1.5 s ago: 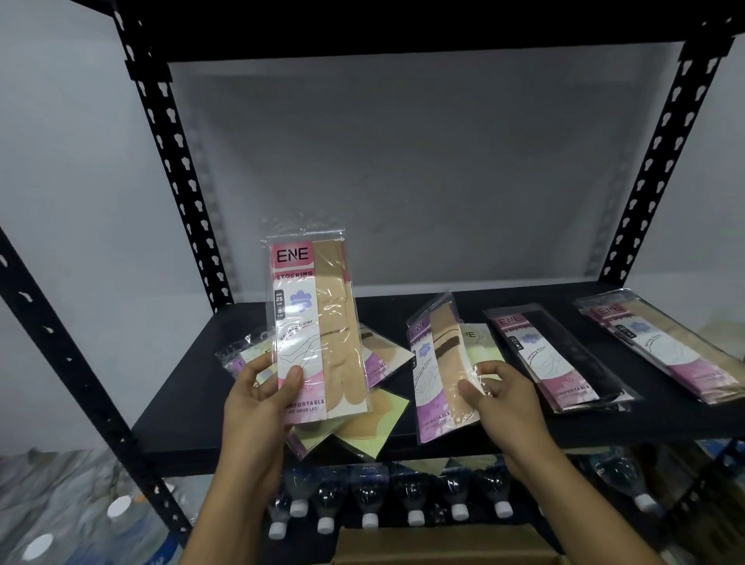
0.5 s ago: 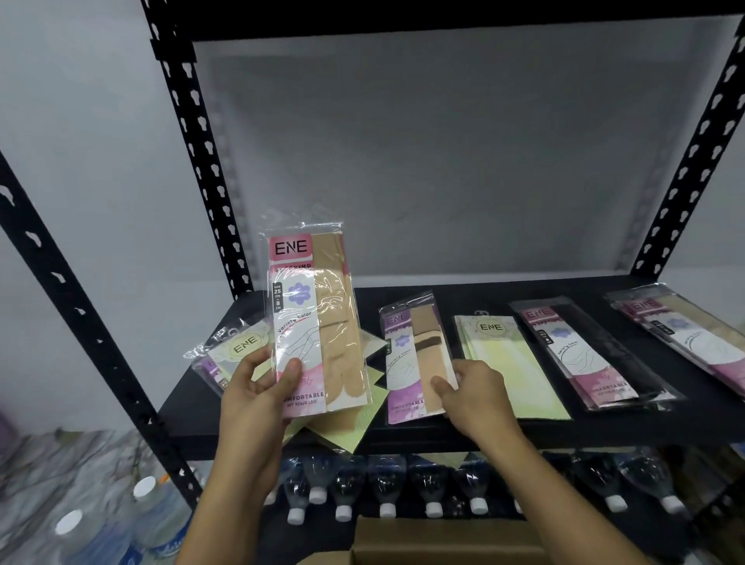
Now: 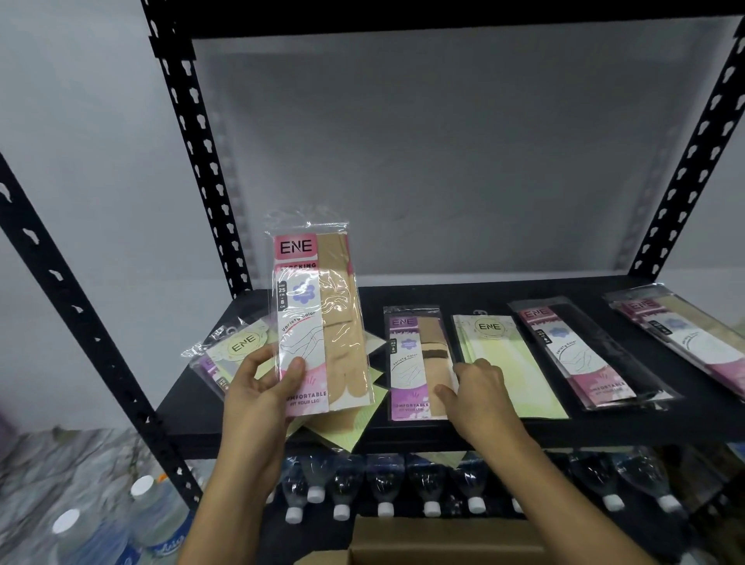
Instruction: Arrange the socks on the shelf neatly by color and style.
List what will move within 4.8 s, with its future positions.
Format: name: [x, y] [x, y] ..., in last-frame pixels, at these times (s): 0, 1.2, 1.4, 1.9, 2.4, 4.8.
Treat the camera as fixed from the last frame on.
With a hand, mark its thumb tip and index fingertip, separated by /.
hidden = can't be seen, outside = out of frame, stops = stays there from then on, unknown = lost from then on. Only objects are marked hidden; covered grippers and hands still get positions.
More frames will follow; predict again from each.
beige stocking pack with pink label: [319, 318] [568, 298] [680, 308] [727, 337] [710, 342] [721, 342]
left hand: [303, 364]/[289, 344] [410, 350]/[404, 334] [418, 347]/[413, 334] [421, 353]/[415, 339] [401, 345]/[403, 334] unknown
right hand: [440, 376]/[454, 368] [617, 326]/[614, 319] [740, 325]/[734, 322] outside outside unknown

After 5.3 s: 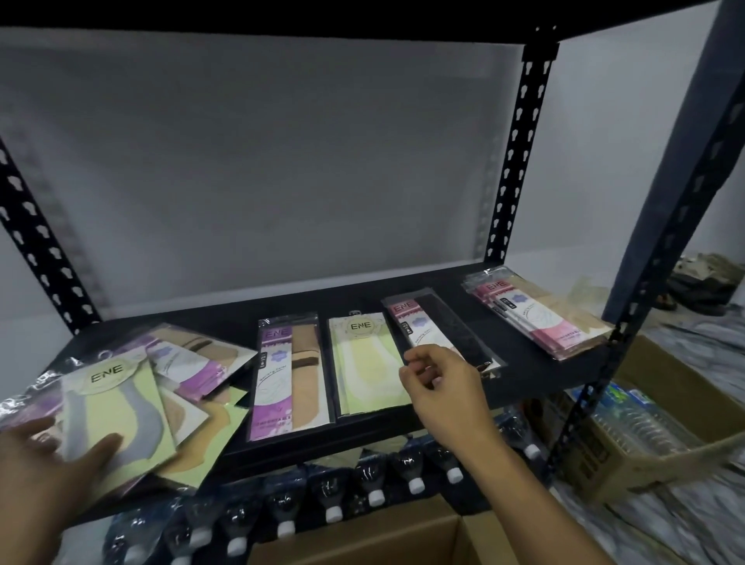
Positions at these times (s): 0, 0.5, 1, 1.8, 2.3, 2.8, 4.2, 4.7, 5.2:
grey liner socks on green card: hidden [106, 411] [188, 374] [251, 361] [324, 320] [375, 359] [381, 359] stops
beige sock pack with purple label: [186, 359] [186, 359] [186, 359] [186, 359] [186, 359] [186, 359] [186, 359] [166, 363] [171, 357]
right hand: [403, 367]/[402, 356] [376, 376]/[373, 364] [335, 387]/[332, 375] [272, 410]/[271, 412] [349, 360]/[346, 358] [400, 358]/[404, 362] [242, 382]/[247, 375] [211, 346]/[233, 348] [213, 350]/[226, 342]

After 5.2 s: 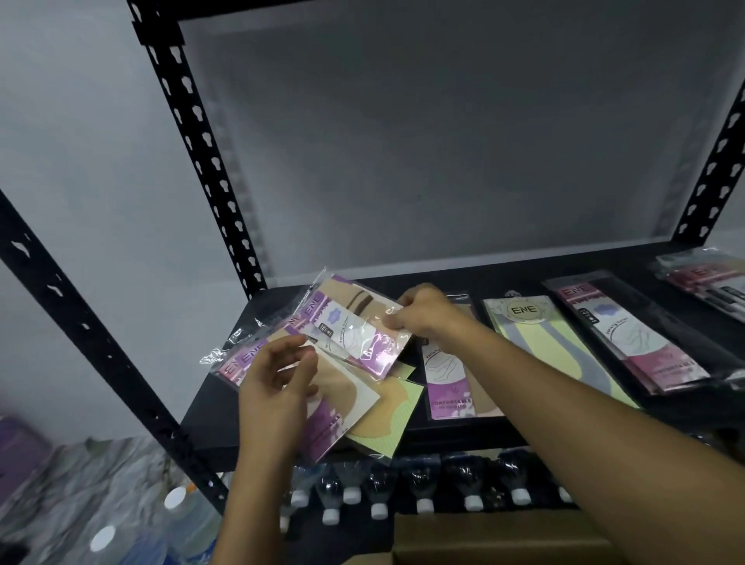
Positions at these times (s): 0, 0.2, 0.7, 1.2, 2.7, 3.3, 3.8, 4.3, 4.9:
beige sock pack with purple label: [349, 325] [361, 325] [403, 334] [448, 339] [474, 340] [462, 353] [471, 361] [471, 361] hidden
beige sock pack with purple label: [309, 394] [309, 394] [289, 399] [303, 349] [354, 317] [348, 318] [371, 314] [437, 273] [470, 340]
left hand: [310, 353]/[307, 339] [274, 361]/[273, 350] [314, 425]/[266, 412] [295, 408]/[287, 377] [335, 385]/[326, 352] [331, 386]/[322, 354] [354, 381]/[350, 349] [419, 363]/[409, 323] [328, 370]/[326, 352]
right hand: [383, 322]/[393, 316] [398, 320]/[402, 315] [452, 349]/[454, 337] [495, 373]/[497, 357] [501, 353]/[511, 348] [483, 362]/[509, 378] [473, 331]/[477, 336] [501, 321]/[506, 304] [503, 342]/[504, 341]

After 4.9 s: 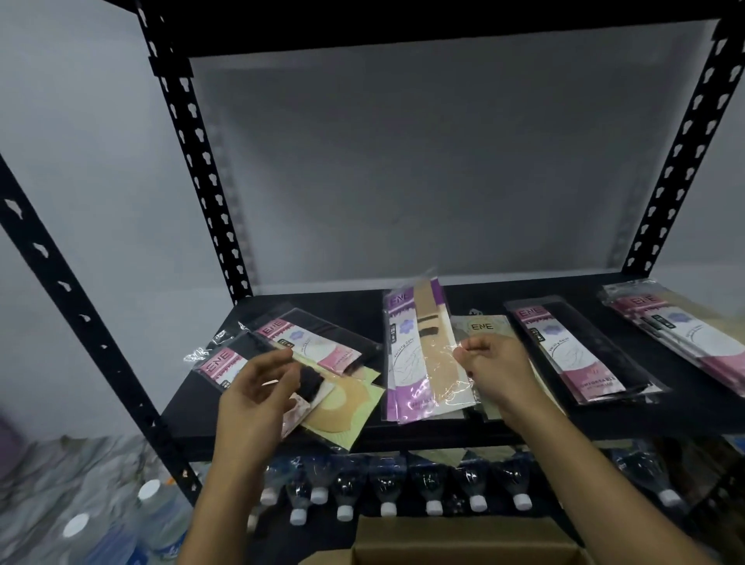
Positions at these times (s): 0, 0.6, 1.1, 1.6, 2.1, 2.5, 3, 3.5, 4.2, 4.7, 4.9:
beige sock pack with purple label: [426, 350] [421, 367] [421, 365] [414, 368] stops
black stocking pack with pink label: [258, 379] [258, 379] [258, 379] [258, 379] [258, 383] [256, 387] [266, 319] [266, 314] [213, 317] [215, 315] [220, 313]
left hand: [297, 368]/[296, 353] [280, 376]/[281, 365] [283, 383]/[287, 372] [258, 394]/[247, 399] [278, 423]/[240, 408] [267, 405]/[261, 409] [271, 390]/[258, 367] [267, 389]/[259, 365] [219, 392]/[216, 367] [218, 389]/[215, 366] [224, 388]/[219, 366]
right hand: [455, 353]/[455, 351] [466, 368]/[467, 373] [467, 365]/[468, 368] [444, 347]/[446, 356] [431, 350]/[433, 357] [428, 353]/[427, 360] [416, 361]/[415, 369] [382, 361]/[382, 365] [333, 335]/[356, 323] [325, 345]/[356, 332] [347, 325]/[356, 320]

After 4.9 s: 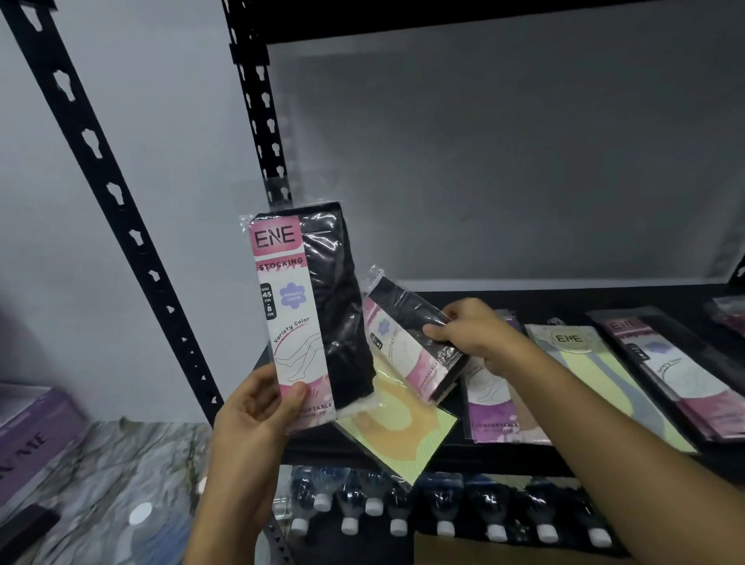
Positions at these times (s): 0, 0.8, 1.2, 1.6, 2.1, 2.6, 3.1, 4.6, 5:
black stocking pack with pink label: [312, 312] [460, 305] [516, 300] [545, 303] [533, 307] [535, 316] [541, 312] [721, 324] [701, 363]
black stocking pack with pink label: [407, 338] [636, 300] [691, 305] [718, 333] [703, 362] [704, 366] outside outside hidden
left hand: [304, 393]/[297, 368] [451, 390]/[437, 357] [523, 379]/[488, 351] [532, 382]/[516, 352] [516, 380]/[509, 356] [521, 384]/[511, 358] [528, 382]/[518, 357] [620, 392]/[545, 346] [574, 385]/[536, 352]
right hand: [423, 330]/[432, 325] [685, 357]/[670, 337] [740, 346]/[729, 339] outside outside outside [714, 327]/[707, 326] outside outside

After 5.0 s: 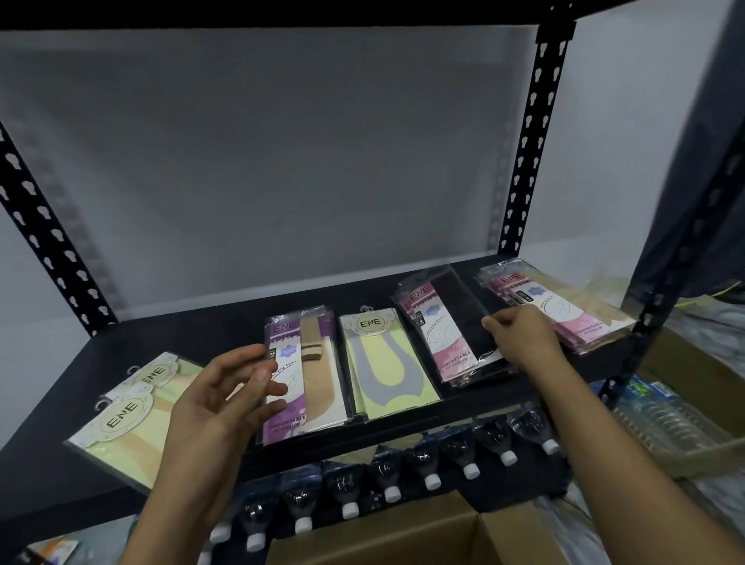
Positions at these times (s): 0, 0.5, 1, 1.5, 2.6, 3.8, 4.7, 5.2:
orange liner socks on green card: [135, 437] [135, 437] [135, 437] [135, 437] [12, 372] [44, 349] [232, 306] [228, 308]
pink liner socks on green card: [172, 380] [172, 380] [172, 380] [172, 380] [175, 415] [186, 307] [391, 347] [379, 356]
left hand: [274, 381]/[270, 353] [238, 367]/[236, 358] [126, 410]/[126, 394] [165, 472]/[101, 492] [31, 473]/[25, 450] [57, 438]/[45, 415] [230, 377]/[226, 358] [222, 379]/[219, 361]
right hand: [487, 317]/[487, 327] [491, 311]/[495, 306] [297, 306]/[298, 295] [220, 374]/[231, 359] [195, 410]/[235, 384] [278, 336]/[275, 333] [427, 344]/[433, 347] [415, 342]/[428, 345]

